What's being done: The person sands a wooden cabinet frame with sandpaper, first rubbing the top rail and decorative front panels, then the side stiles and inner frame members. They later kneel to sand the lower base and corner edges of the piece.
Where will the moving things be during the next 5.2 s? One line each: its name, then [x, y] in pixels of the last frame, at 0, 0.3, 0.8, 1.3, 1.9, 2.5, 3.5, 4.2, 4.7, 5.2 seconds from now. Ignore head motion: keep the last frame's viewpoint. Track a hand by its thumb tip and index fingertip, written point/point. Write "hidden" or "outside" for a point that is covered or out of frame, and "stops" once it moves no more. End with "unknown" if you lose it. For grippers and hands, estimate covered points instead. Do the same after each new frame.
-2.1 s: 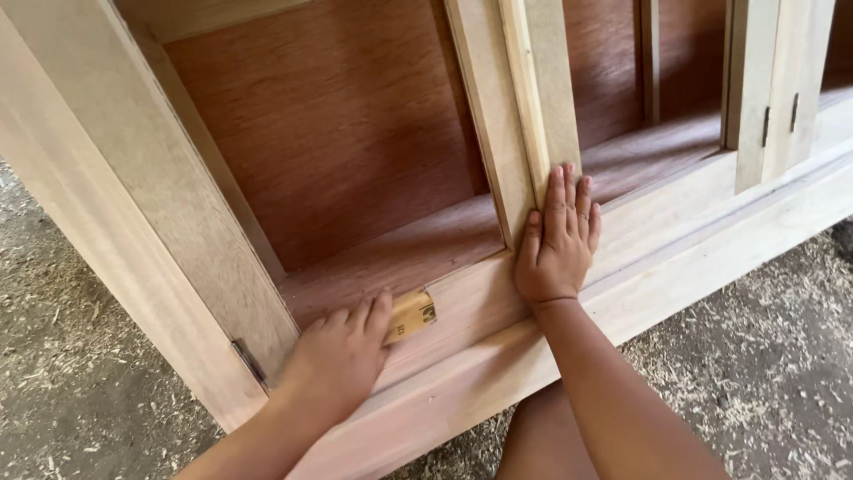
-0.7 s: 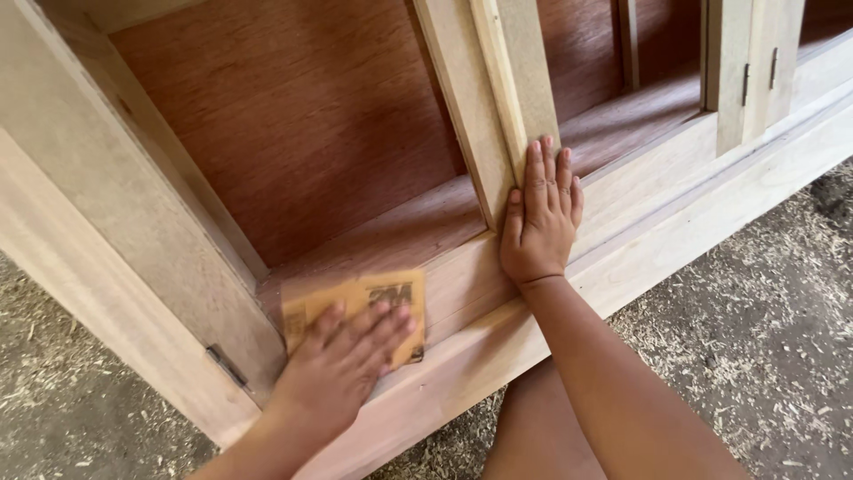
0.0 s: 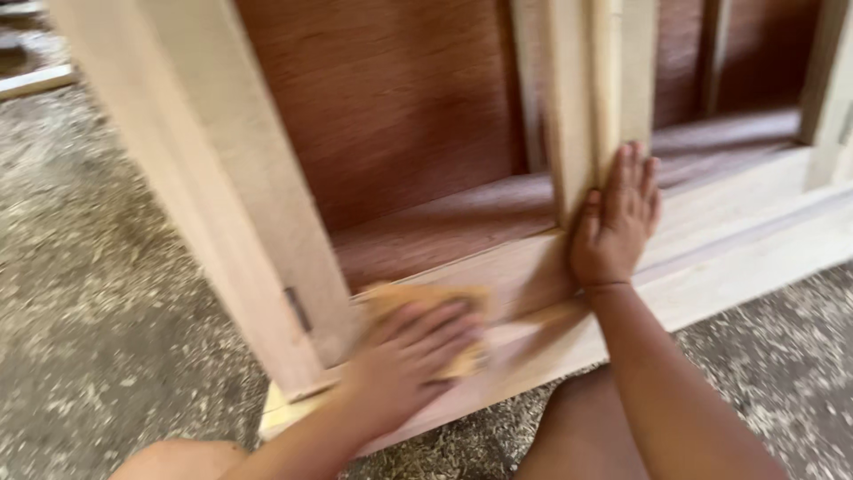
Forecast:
yellow and black sandpaper sheet: [426, 320] [432, 316] [438, 319] [219, 362] [342, 290] [339, 363] [328, 317] [335, 259] [347, 285] [358, 339]
left hand: [463, 383]/[480, 321] [451, 374]/[472, 328] [453, 376]/[466, 326] [245, 387]/[246, 358] [344, 302]/[345, 295] [344, 351]/[340, 317] [354, 327]/[341, 300] [338, 257]/[333, 249] [349, 292]/[355, 293] [363, 348]/[360, 317]
right hand: [596, 193]/[626, 147] [593, 184]/[635, 135] [529, 177]/[548, 130] [326, 284]/[324, 220] [326, 293]/[330, 229] [321, 293]/[328, 229] [322, 323]/[345, 263] [349, 337]/[368, 275] [353, 340]/[375, 278] [324, 337]/[348, 275]

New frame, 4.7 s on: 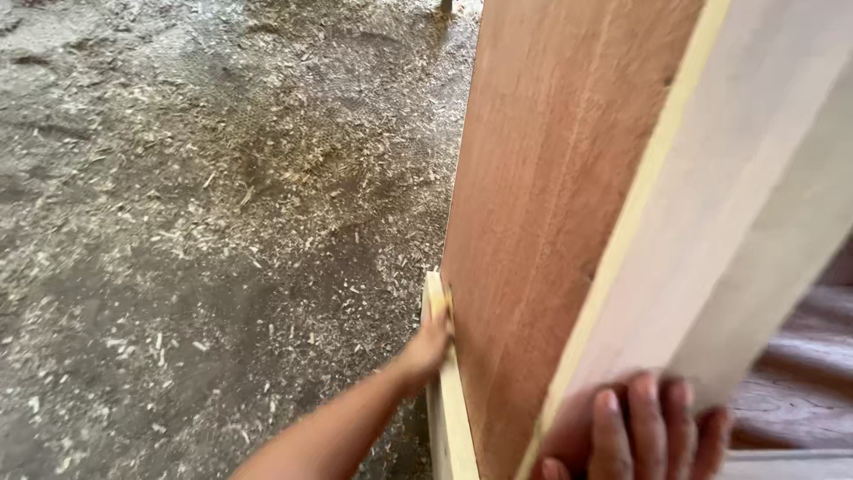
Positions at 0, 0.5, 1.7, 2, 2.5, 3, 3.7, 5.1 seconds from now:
yellow and black sandpaper sheet: [440, 305] [452, 383] [454, 326] [480, 449] [474, 455] [438, 403] [423, 450] [416, 469]
left hand: [443, 317]/[440, 315] [461, 400]/[455, 355] [455, 336]/[442, 300] [474, 445]/[452, 383] [460, 425]/[444, 379] [442, 431]/[473, 430] [430, 474]/[435, 452] [411, 454]/[458, 442]
right hand: [564, 461]/[610, 390] [557, 462]/[606, 389] [559, 426]/[619, 352] [557, 421]/[615, 349] [557, 415]/[611, 341] [541, 400]/[588, 331] [522, 380]/[563, 311] [495, 372]/[546, 297]

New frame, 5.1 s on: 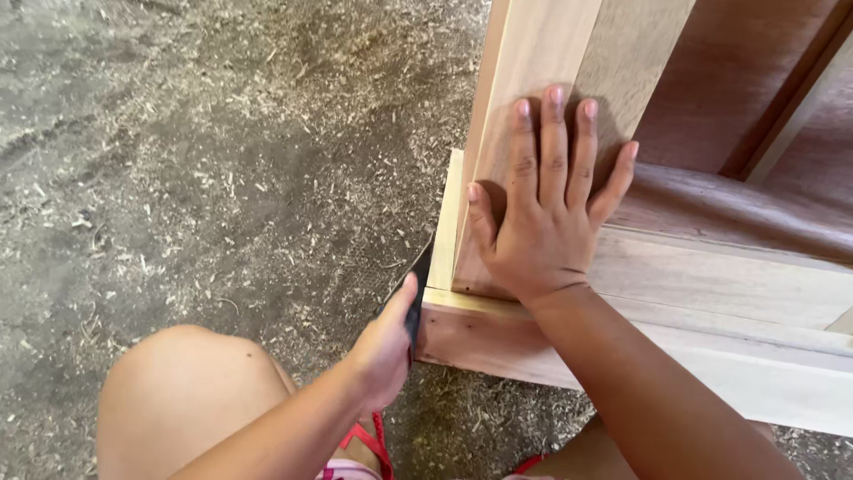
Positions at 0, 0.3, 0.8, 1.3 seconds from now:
yellow and black sandpaper sheet: [418, 287] [422, 276] [420, 300] [439, 240]
left hand: [414, 269]/[458, 279] [409, 267]/[458, 279] [408, 281]/[452, 282] [442, 268]/[435, 241]

